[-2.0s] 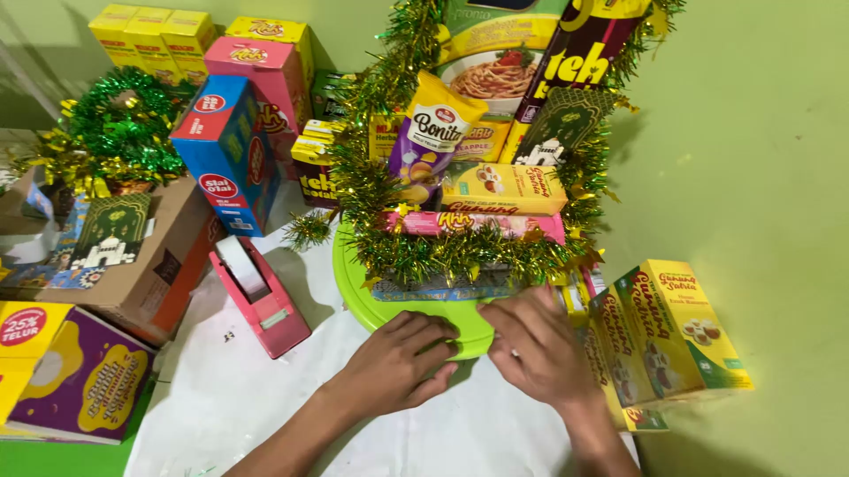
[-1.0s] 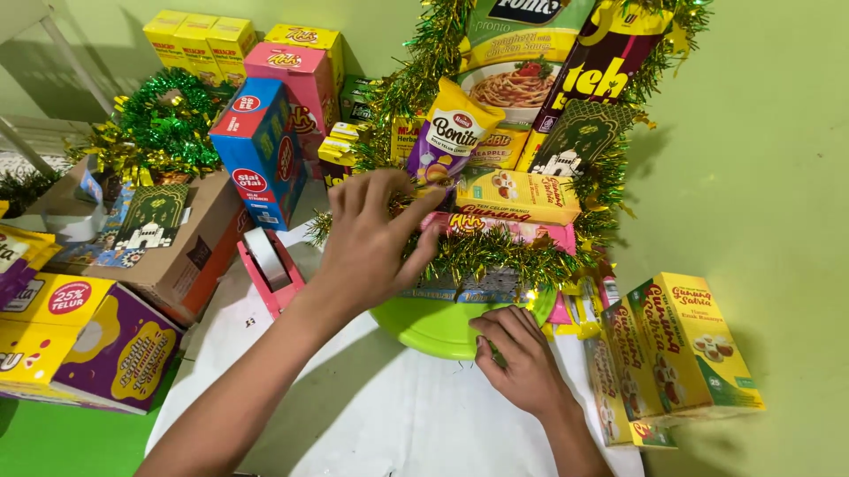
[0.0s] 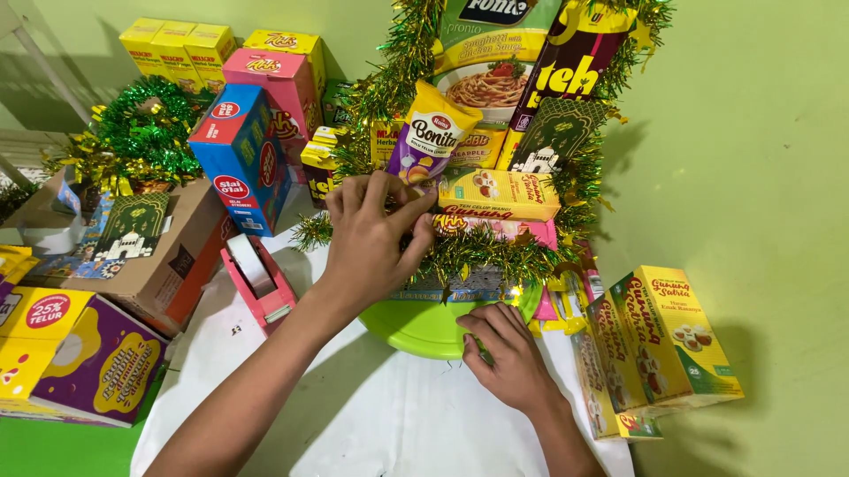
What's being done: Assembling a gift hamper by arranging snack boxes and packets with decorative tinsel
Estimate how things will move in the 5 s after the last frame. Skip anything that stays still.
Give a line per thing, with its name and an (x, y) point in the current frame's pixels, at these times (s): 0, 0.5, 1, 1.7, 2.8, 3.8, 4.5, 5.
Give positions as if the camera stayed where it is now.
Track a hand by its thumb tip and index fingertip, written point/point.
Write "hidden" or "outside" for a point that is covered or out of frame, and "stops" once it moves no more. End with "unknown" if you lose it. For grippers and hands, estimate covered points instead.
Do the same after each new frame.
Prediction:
left hand: (430, 219)/(435, 193) (433, 188)/(426, 183) (433, 183)/(424, 183) (433, 188)/(425, 187) (405, 208)/(403, 197) (429, 227)/(425, 205) (463, 310)/(468, 285) (467, 356)/(468, 342)
right hand: (470, 337)/(460, 323) (472, 337)/(462, 324) (473, 337)/(463, 324) (473, 337)/(464, 324) (473, 338)/(464, 324) (474, 336)/(464, 322) (490, 331)/(481, 323) (487, 330)/(475, 318)

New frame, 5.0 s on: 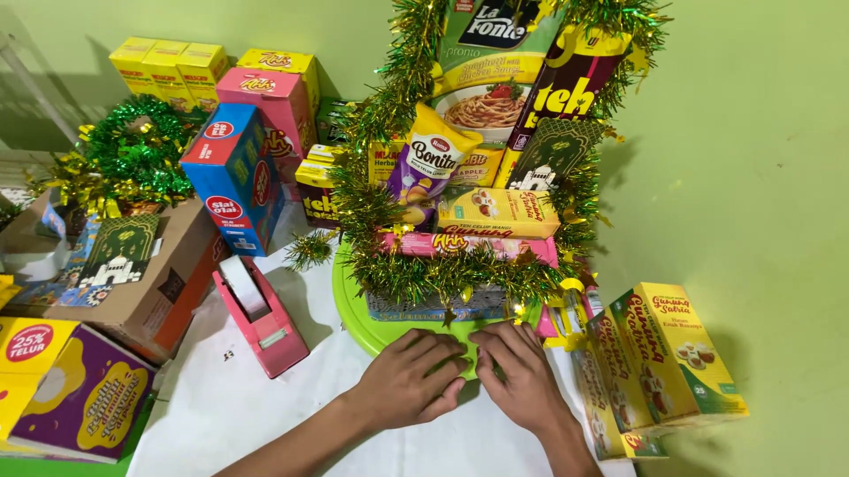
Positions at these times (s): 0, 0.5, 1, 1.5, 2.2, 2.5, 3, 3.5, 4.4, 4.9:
snack hamper basket with tinsel: (474, 186) (473, 189) (478, 190) (489, 194) (490, 194) (485, 190) (470, 183) stops
lime green turntable: (435, 326) (419, 323) (405, 317) (392, 310) (399, 313) (412, 320) (430, 329) stops
left hand: (464, 380)/(464, 366) (456, 368)/(443, 363) (453, 369)/(440, 363) (449, 361)/(433, 361) (463, 396)/(472, 374) (464, 400)/(467, 379) (474, 419)/(496, 387) (473, 417)/(489, 388) (473, 416)/(486, 387) (470, 415)/(480, 390)
right hand: (483, 351)/(471, 340) (481, 354)/(467, 344) (491, 363)/(477, 358) (499, 363)/(487, 354) (501, 366)/(488, 354) (513, 390)/(502, 374) (502, 219)/(495, 190) (487, 221)/(478, 194) (476, 227)/(471, 195) (470, 226)/(464, 198)

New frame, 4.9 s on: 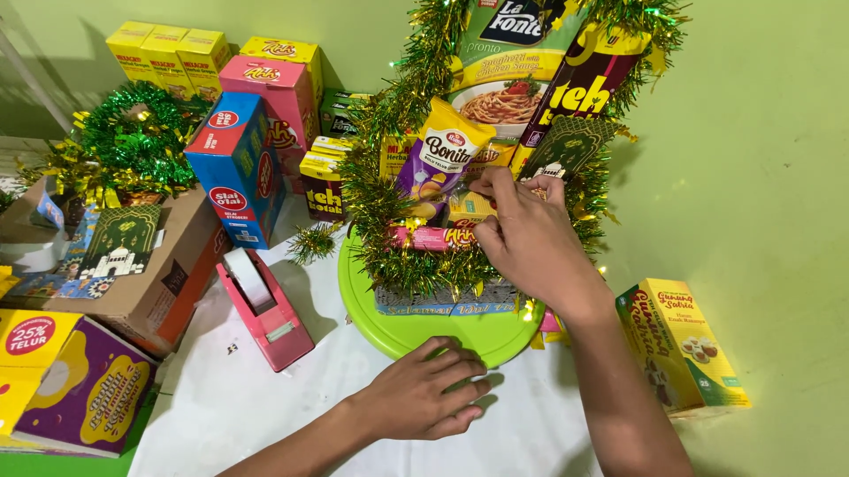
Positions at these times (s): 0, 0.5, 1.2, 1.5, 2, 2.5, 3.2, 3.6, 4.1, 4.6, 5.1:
snack hamper basket with tinsel: (478, 179) (478, 179) (478, 179) (478, 179) (478, 179) (478, 179) (493, 188) (497, 191) (506, 194) (499, 189) (482, 189)
lime green turntable: (438, 323) (438, 323) (438, 323) (438, 323) (438, 323) (438, 323) (452, 320) (436, 318) (419, 314) (429, 312) (435, 325)
left hand: (481, 409)/(491, 385) (485, 412)/(485, 389) (479, 392)/(486, 369) (478, 383)/(483, 353) (477, 375)/(476, 350) (472, 365)/(470, 339) (472, 364)/(469, 343) (479, 381)/(482, 355) (479, 382)/(483, 354) (471, 374)/(470, 351) (353, 283)/(346, 293)
right hand: (485, 222)/(480, 194) (494, 215)/(482, 187) (590, 291)/(613, 268) (582, 302)/(587, 277) (537, 313)/(545, 336) (536, 315)/(546, 342) (543, 319)/(545, 341) (545, 324)/(541, 335) (548, 332)/(537, 319) (542, 321)/(536, 332) (541, 315)/(545, 330)

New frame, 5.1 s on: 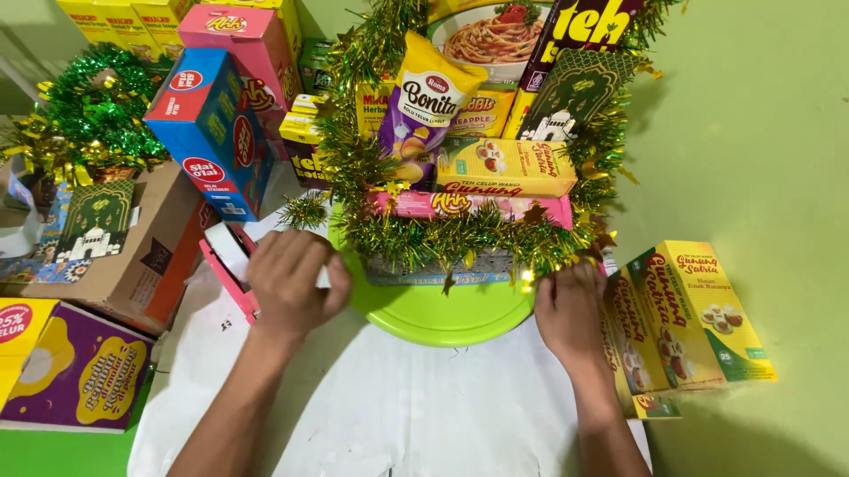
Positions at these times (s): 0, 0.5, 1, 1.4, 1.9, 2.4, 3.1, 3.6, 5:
snack hamper basket with tinsel: (478, 146) (478, 145) (487, 148) (495, 150) (501, 155) (507, 160) (481, 170) (465, 163) (449, 157)
lime green turntable: (434, 295) (435, 298) (435, 297) (430, 298) (423, 301) (411, 306) (436, 312) (454, 301) (423, 297)
left hand: (337, 258)/(331, 267) (338, 246)/(327, 237) (340, 251)/(333, 238) (335, 250)/(332, 240) (333, 250)/(333, 239) (338, 251)/(335, 241) (332, 270)/(328, 248) (336, 252)/(334, 243) (336, 255)/(337, 243)
right hand: (547, 281)/(552, 296) (548, 284)/(551, 291) (550, 284)/(545, 291) (546, 287)/(544, 267) (536, 295)/(534, 295) (552, 278)/(553, 275) (544, 283)/(539, 268) (550, 280)/(534, 268) (552, 274)/(547, 289)

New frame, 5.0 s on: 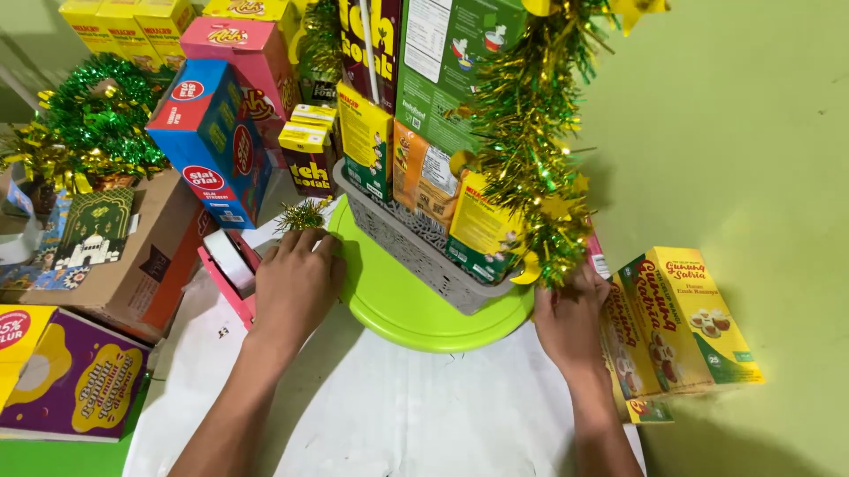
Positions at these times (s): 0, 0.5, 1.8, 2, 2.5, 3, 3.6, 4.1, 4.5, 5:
snack hamper basket with tinsel: (444, 166) (450, 171) (460, 160) (463, 156) (471, 154) (473, 154) (473, 154) (472, 152) (477, 151) (492, 159)
lime green turntable: (419, 302) (402, 299) (445, 310) (440, 308) (432, 304) (434, 301) (434, 301) (434, 299) (433, 300) (419, 303)
left hand: (334, 261)/(334, 250) (334, 259)/(333, 250) (335, 262)/(333, 252) (336, 259)/(331, 247) (355, 281)/(334, 245) (371, 295)/(335, 255) (374, 282)/(337, 246) (374, 279)/(342, 244) (342, 270)/(333, 236) (339, 270)/(339, 230)
right hand: (546, 280)/(541, 294) (550, 291)/(553, 306) (555, 284)/(540, 283) (552, 287)/(547, 286) (539, 290)/(542, 300) (536, 285)/(549, 307) (534, 277)/(548, 305) (541, 274)/(552, 303) (547, 288)/(553, 308) (538, 294)/(533, 291)

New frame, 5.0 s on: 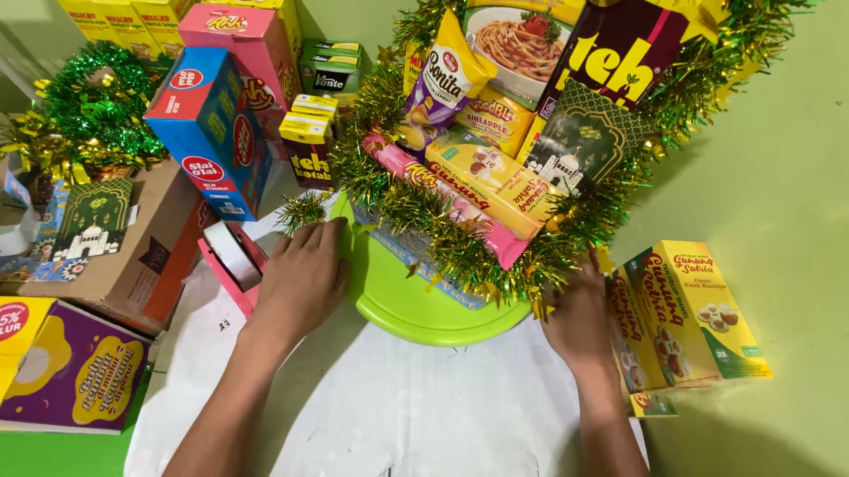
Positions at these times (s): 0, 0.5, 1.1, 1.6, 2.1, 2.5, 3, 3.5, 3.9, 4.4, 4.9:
snack hamper basket with tinsel: (497, 151) (512, 164) (510, 175) (501, 174) (507, 171) (506, 170) (506, 170) (502, 168) (486, 170) (464, 159) (456, 154)
lime green turntable: (422, 297) (407, 306) (434, 317) (438, 314) (442, 315) (443, 315) (443, 316) (440, 314) (435, 314) (447, 303) (435, 298)
left hand: (342, 263)/(341, 222) (344, 263)/(342, 226) (355, 263)/(350, 237) (361, 275)/(348, 252) (362, 274)/(353, 269) (364, 274)/(356, 267) (363, 273)/(354, 268) (360, 270)/(351, 266) (358, 269)/(344, 259) (344, 260)/(340, 233) (352, 261)/(343, 227)
right hand: (542, 288)/(537, 285) (556, 281)/(557, 284) (546, 287)/(547, 303) (531, 285)/(538, 287) (533, 292)/(526, 288) (533, 291)/(523, 288) (532, 289)/(525, 290) (529, 285)/(518, 280) (523, 278)/(526, 279) (502, 299)/(487, 292) (546, 348)/(520, 326)

